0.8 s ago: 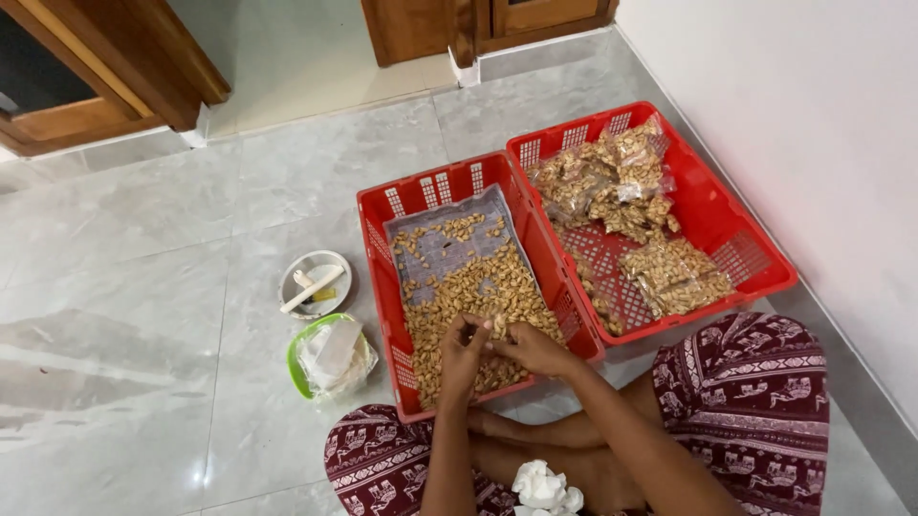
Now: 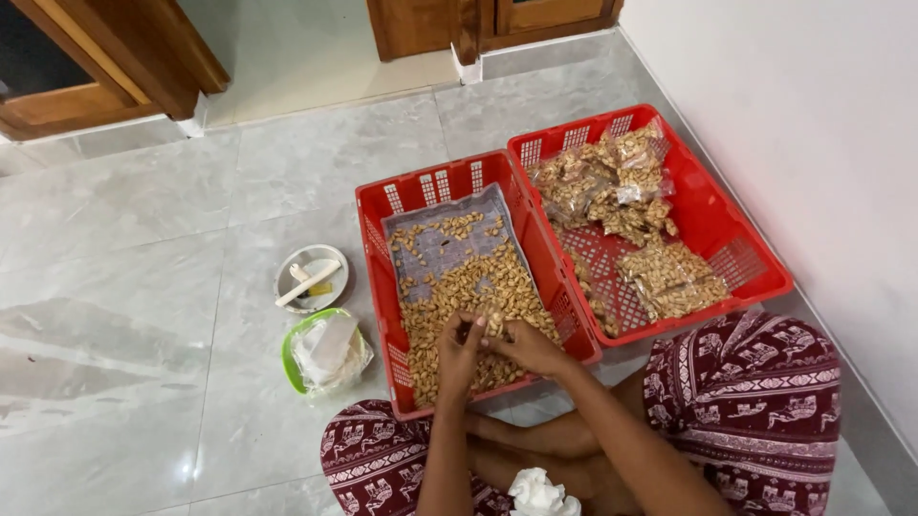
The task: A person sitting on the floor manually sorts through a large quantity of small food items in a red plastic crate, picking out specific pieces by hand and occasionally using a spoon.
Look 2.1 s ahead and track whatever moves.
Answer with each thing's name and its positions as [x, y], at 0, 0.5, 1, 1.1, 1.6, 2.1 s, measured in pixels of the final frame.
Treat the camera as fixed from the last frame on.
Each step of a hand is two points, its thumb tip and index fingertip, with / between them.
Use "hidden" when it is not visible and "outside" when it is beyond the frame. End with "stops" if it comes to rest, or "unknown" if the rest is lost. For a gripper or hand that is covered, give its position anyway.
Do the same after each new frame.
right hand: [482, 342]/[498, 357] [484, 333]/[494, 313] [493, 322]/[492, 327] [493, 321]/[492, 326] [494, 325]/[494, 307] [480, 343]/[481, 309]

